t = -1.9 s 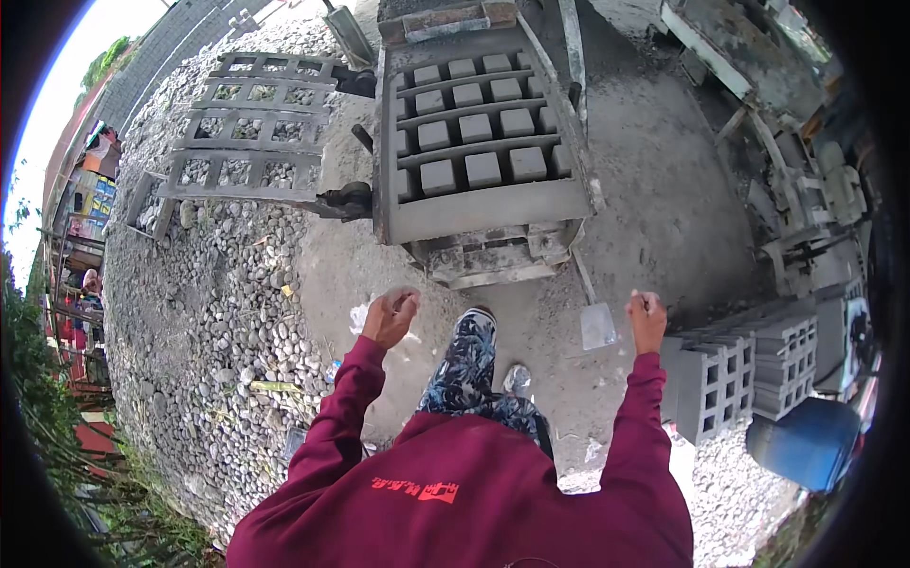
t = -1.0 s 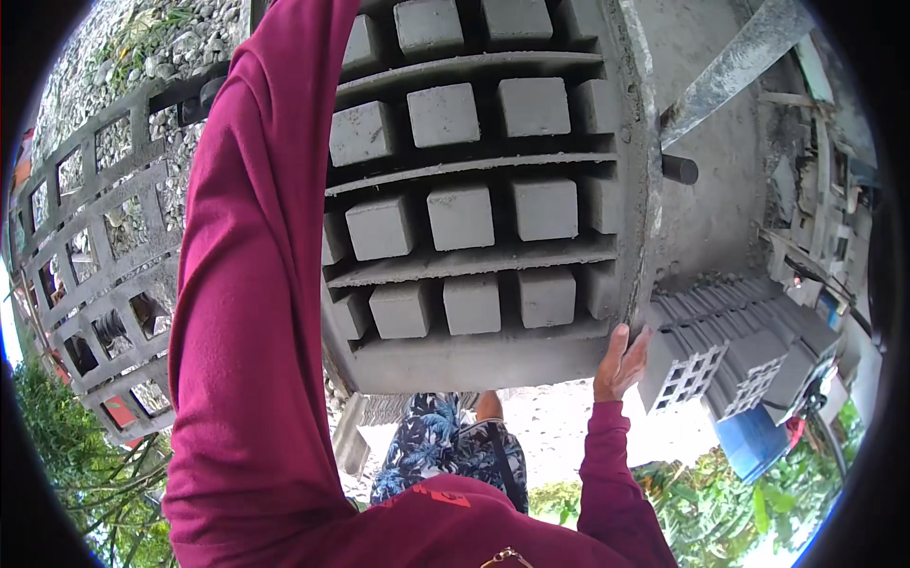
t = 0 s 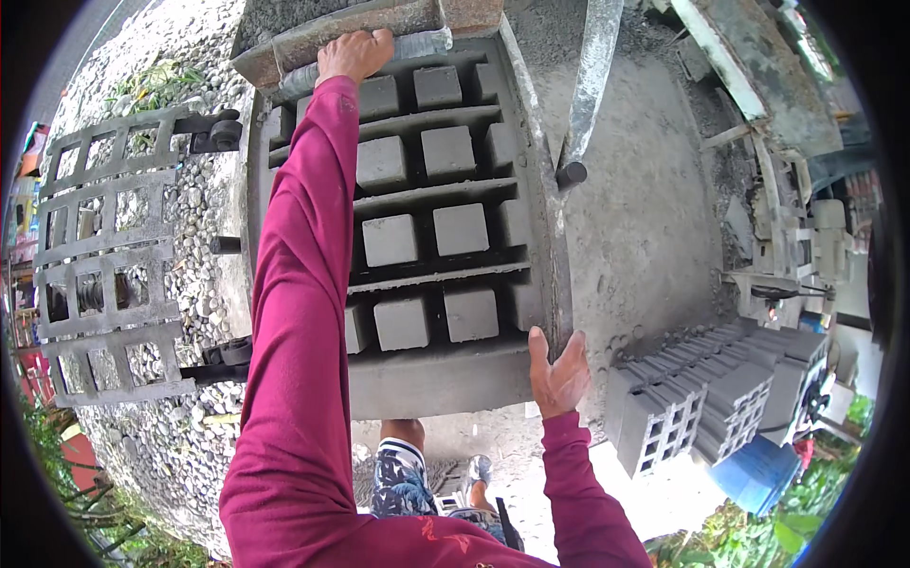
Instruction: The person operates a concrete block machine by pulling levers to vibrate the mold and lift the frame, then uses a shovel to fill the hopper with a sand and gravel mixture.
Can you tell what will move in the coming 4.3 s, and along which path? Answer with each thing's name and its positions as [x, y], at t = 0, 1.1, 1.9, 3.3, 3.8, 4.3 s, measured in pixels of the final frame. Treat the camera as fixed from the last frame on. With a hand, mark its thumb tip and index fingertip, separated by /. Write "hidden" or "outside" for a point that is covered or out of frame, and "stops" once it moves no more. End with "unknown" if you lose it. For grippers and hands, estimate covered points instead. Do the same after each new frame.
metal feed box with handle: [363, 17] [345, 427] [245, 406] [337, 244] [307, 331] [338, 458]
left hand: [376, 34]/[359, 41] [403, 353]/[388, 349] [315, 371]/[300, 358] [286, 365]/[287, 359] [341, 352]/[312, 335] [337, 398]/[310, 393]
right hand: [535, 335]/[572, 334] [559, 302]/[562, 291] unknown

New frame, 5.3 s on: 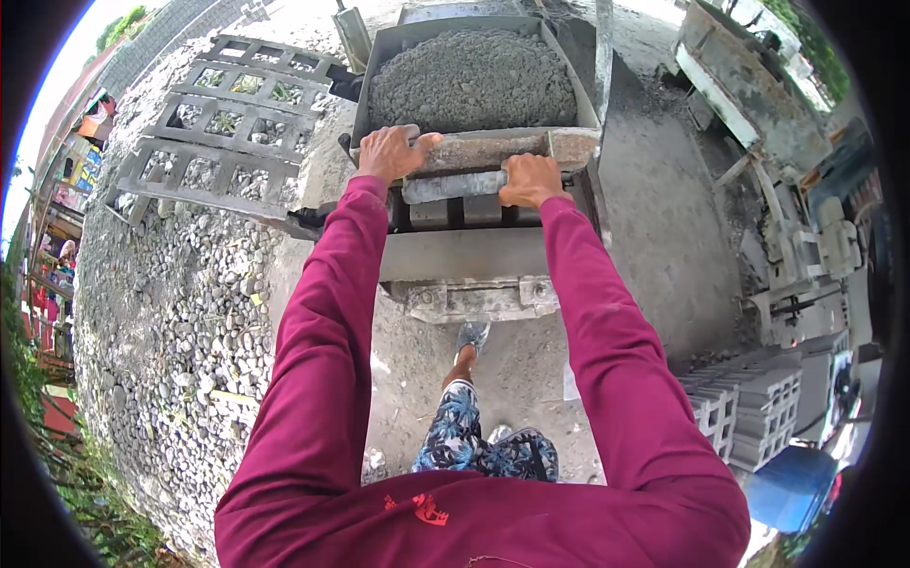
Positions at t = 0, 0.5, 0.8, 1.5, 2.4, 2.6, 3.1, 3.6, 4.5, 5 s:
metal feed box with handle: [476, 92] [474, 144] [466, 91] [473, 89] [465, 59] [465, 46] [481, 140] [487, 155] [481, 142] [481, 141]
left hand: [441, 136]/[412, 141] [432, 211]/[403, 217] [428, 114]/[402, 118] [439, 133]/[409, 139] [441, 70]/[411, 79] [441, 66]/[419, 69] [438, 210]/[403, 215] [429, 220]/[392, 226] [426, 212]/[395, 206] [429, 204]/[399, 201]
right hand: [517, 194]/[515, 184] [511, 269]/[513, 253] [502, 173]/[503, 160] [517, 193]/[513, 185] [499, 113]/[499, 104] [500, 104]/[497, 103] [515, 267]/[515, 258] [505, 268]/[499, 255] [505, 257]/[500, 240] [505, 252]/[502, 231]

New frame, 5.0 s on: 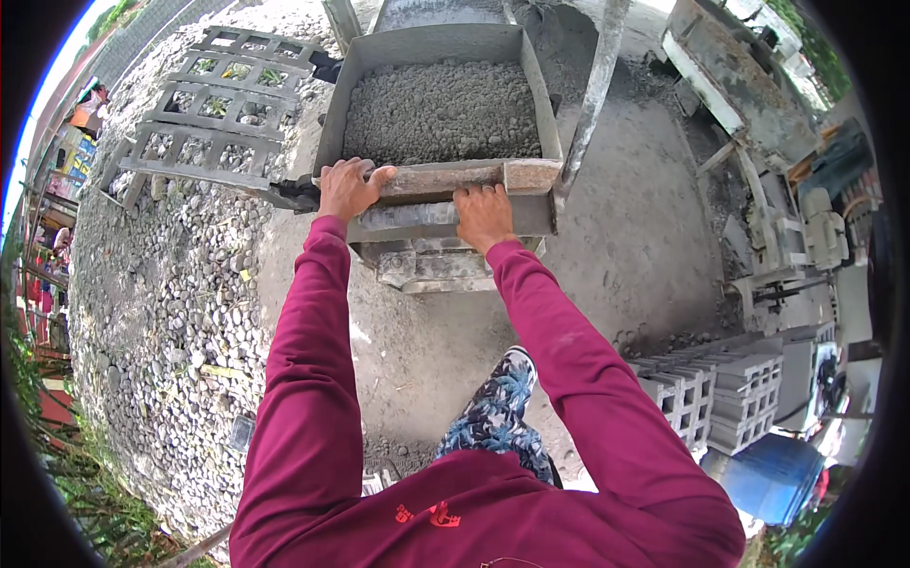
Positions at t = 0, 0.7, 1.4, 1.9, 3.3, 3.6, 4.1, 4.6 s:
metal feed box with handle: [442, 114] [441, 106] [438, 65] [443, 35] [438, 33] [445, 79] [440, 134] [439, 43]
left hand: [393, 169]/[369, 169] [393, 166]/[367, 162] [398, 97]/[378, 101] [412, 64]/[392, 70] [414, 49]/[395, 56] [407, 131]/[381, 137] [391, 210]/[367, 216] [412, 56]/[389, 62]
right hand: [465, 214]/[463, 195] [465, 206]/[461, 190] [467, 138]/[466, 131] [475, 103]/[470, 100] [473, 87]/[468, 85] [478, 175]/[475, 173] [470, 266]/[468, 248] [470, 88]/[468, 84]

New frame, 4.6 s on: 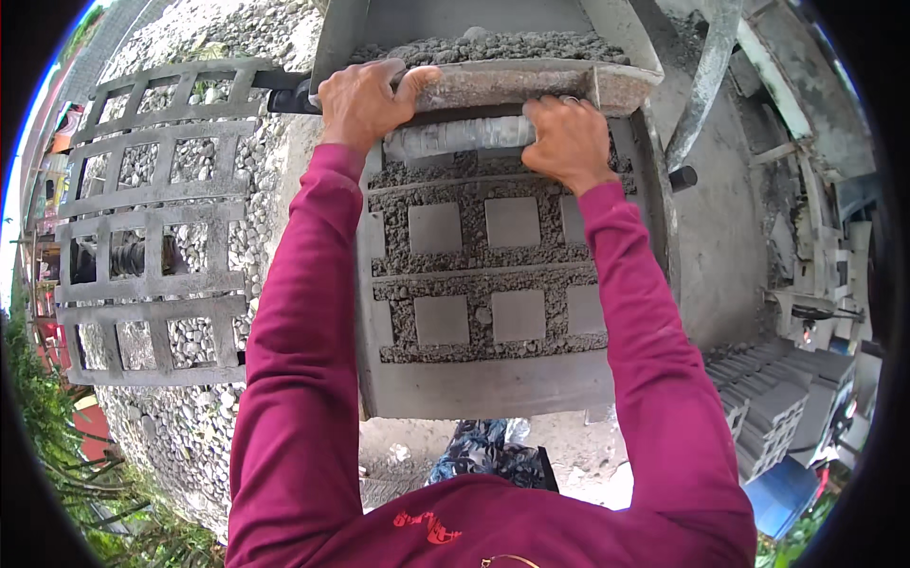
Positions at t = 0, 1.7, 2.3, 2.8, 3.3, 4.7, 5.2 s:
metal feed box with handle: [483, 43] [541, 260] [549, 250] [550, 254] [542, 227] [541, 234] [500, 235]
large gray stones: hidden [532, 255] [573, 162] [503, 462] hidden hidden hidden
left hand: [435, 73]/[391, 82] [505, 253]/[501, 223] [583, 167]/[567, 134] [319, 275]/[327, 232] [598, 312]/[628, 293] [259, 397]/[194, 356] [459, 404]/[417, 405]
right hand: [545, 133]/[539, 121] [521, 415]/[524, 409] [517, 406]/[520, 391] [527, 398]/[529, 383] [511, 395]/[515, 380] [548, 366]/[545, 349] [548, 419]/[552, 398]

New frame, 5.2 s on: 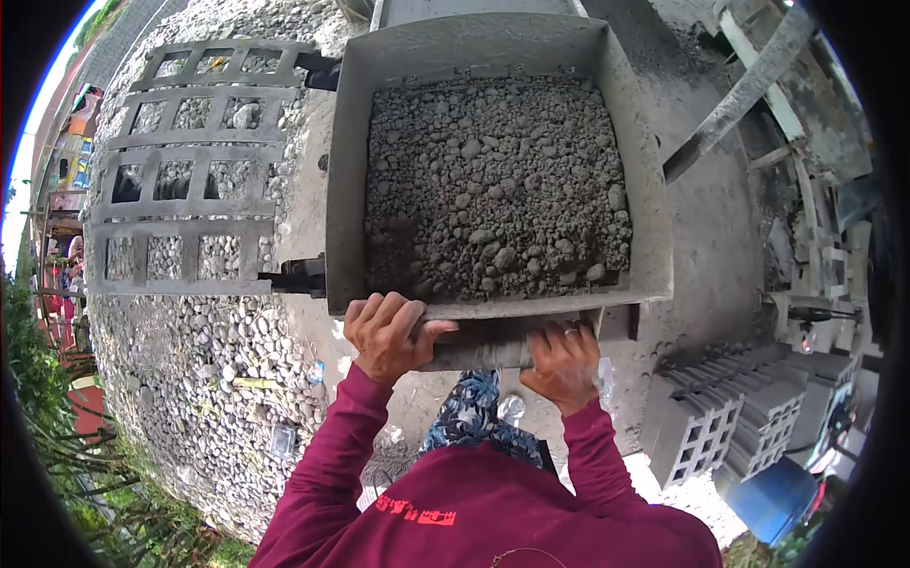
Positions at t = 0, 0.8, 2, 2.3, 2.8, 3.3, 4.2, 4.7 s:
metal feed box with handle: [495, 177] [506, 86] [490, 85] [487, 15] [509, 241] [498, 200] [505, 232] [510, 205]
left hand: [454, 313]/[417, 314] [457, 169]/[414, 166] [451, 132]/[414, 131] [461, 38]/[429, 38] [456, 337]/[414, 330] [453, 312]/[412, 310] [457, 328]/[413, 321] [453, 320]/[412, 321]
right hand: [536, 355]/[539, 331] [550, 230]/[545, 220] [539, 192]/[540, 182] [534, 84]/[529, 78] [534, 383]/[533, 371] [531, 357]/[538, 333] [533, 394]/[531, 371] [535, 361]/[538, 341]

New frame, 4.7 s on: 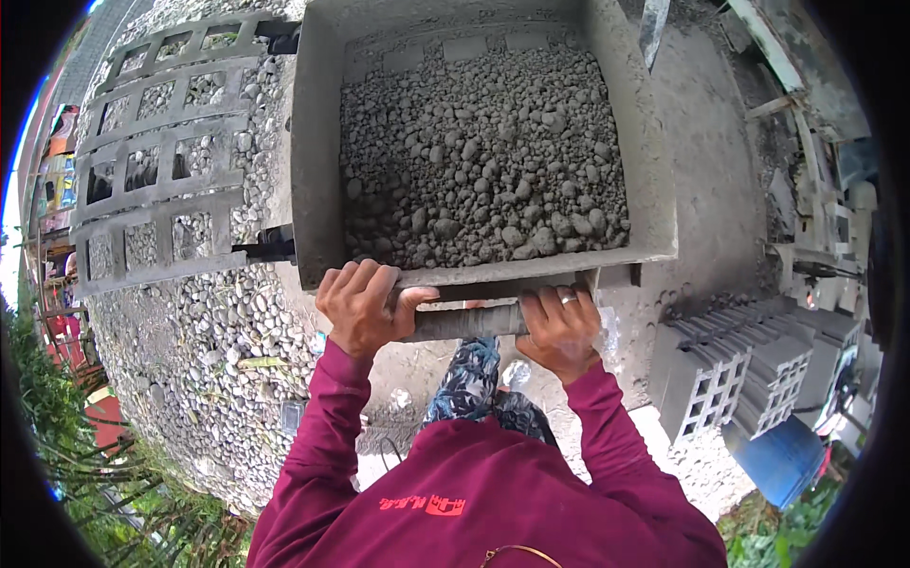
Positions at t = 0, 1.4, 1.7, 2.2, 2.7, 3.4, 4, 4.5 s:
metal feed box with handle: [483, 145] [487, 147] [489, 147] [488, 165] [482, 161] [491, 155] [495, 157] [493, 149]
left hand: [431, 277]/[387, 282] [434, 274]/[387, 244] [421, 276]/[375, 250] [425, 271]/[381, 242] [416, 276]/[373, 249] [415, 272]/[369, 247] [426, 272]/[379, 241] [421, 265]/[376, 240]
right hand: [528, 316]/[529, 293] [526, 292]/[522, 275] [521, 290]/[511, 271] [525, 287]/[519, 269] [519, 291]/[513, 268] [519, 293]/[513, 271] [524, 284]/[521, 267] [521, 285]/[518, 267]

